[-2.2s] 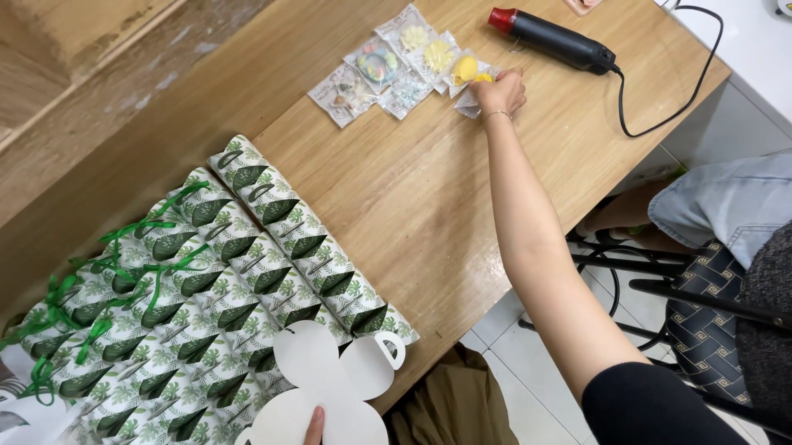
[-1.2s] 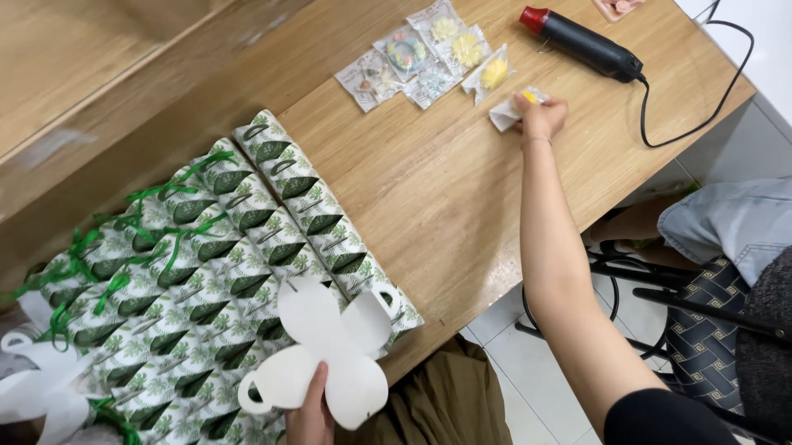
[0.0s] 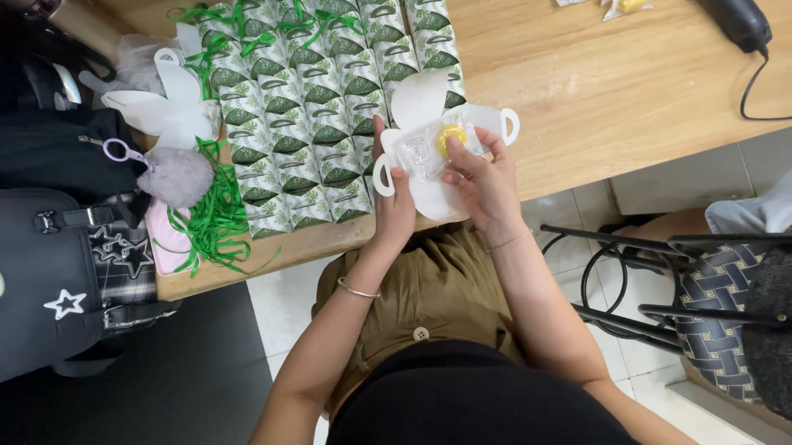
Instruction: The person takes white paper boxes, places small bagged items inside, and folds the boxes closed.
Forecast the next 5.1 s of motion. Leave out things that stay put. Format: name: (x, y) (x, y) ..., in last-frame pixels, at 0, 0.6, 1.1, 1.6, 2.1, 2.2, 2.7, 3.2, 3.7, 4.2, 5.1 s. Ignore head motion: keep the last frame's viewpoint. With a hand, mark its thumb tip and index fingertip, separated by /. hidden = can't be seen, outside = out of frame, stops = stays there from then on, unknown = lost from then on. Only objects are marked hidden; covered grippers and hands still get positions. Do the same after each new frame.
white paper box with green leaf print: (436, 148) (430, 152) (412, 142) (404, 154) (416, 154) (417, 155) (443, 169) (440, 178) (440, 181) (436, 182) (425, 171)
small clear bag with yellow item: (443, 142) (420, 148) (406, 140) (407, 154) hidden hidden hidden hidden hidden hidden (434, 163)
left hand: (398, 164)/(375, 119) (411, 158)/(415, 151) (382, 144)/(385, 136) (407, 164)/(363, 118) (440, 172)/(380, 124) (443, 174)/(384, 124) (419, 174)/(350, 126) (428, 177)/(419, 139) (435, 184)/(428, 151) (424, 183)/(418, 176) (400, 176)/(392, 170)
right hand: (455, 141)/(468, 128) (428, 155)/(450, 144) (454, 158)/(474, 110) (416, 179)/(423, 135) (426, 186)/(431, 143) (424, 187)/(432, 149) (471, 154)/(475, 153) (458, 168)/(459, 156) (449, 173)/(452, 152) (438, 189)/(434, 172) (495, 157)/(514, 111)

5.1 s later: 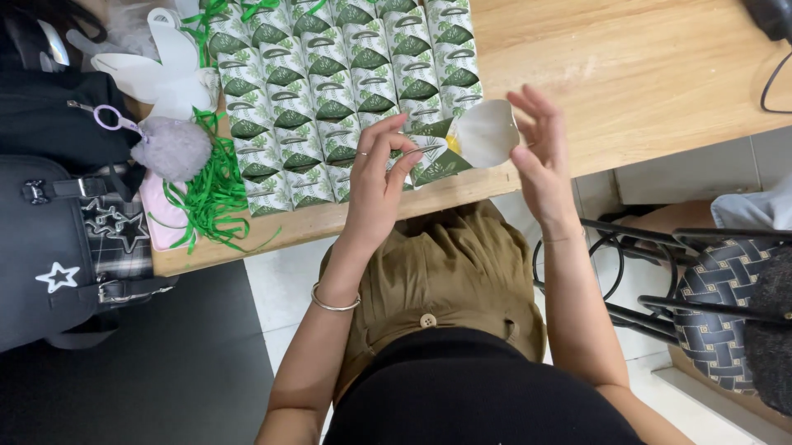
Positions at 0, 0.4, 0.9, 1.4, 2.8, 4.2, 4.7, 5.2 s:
white paper box with green leaf print: (443, 151) (452, 154) (451, 152) (446, 157) outside outside stops
flat white paper box blank: (166, 77) (166, 77) (166, 77) (166, 77) (166, 77) (166, 77) (160, 63) (159, 34)
left hand: (417, 155)/(409, 148) (436, 162)/(437, 147) (425, 157)/(409, 119) (438, 163)/(417, 130) (383, 149)/(386, 143) (275, 101)/(256, 83) (203, 68)/(206, 76) (178, 36)/(188, 48)
right hand: (516, 140)/(539, 92) (456, 176)/(460, 129) (457, 173)/(469, 124) (464, 159)/(470, 139) outside (431, 51)/(432, 39) (396, 101)/(388, 101) (374, 125)/(367, 120)

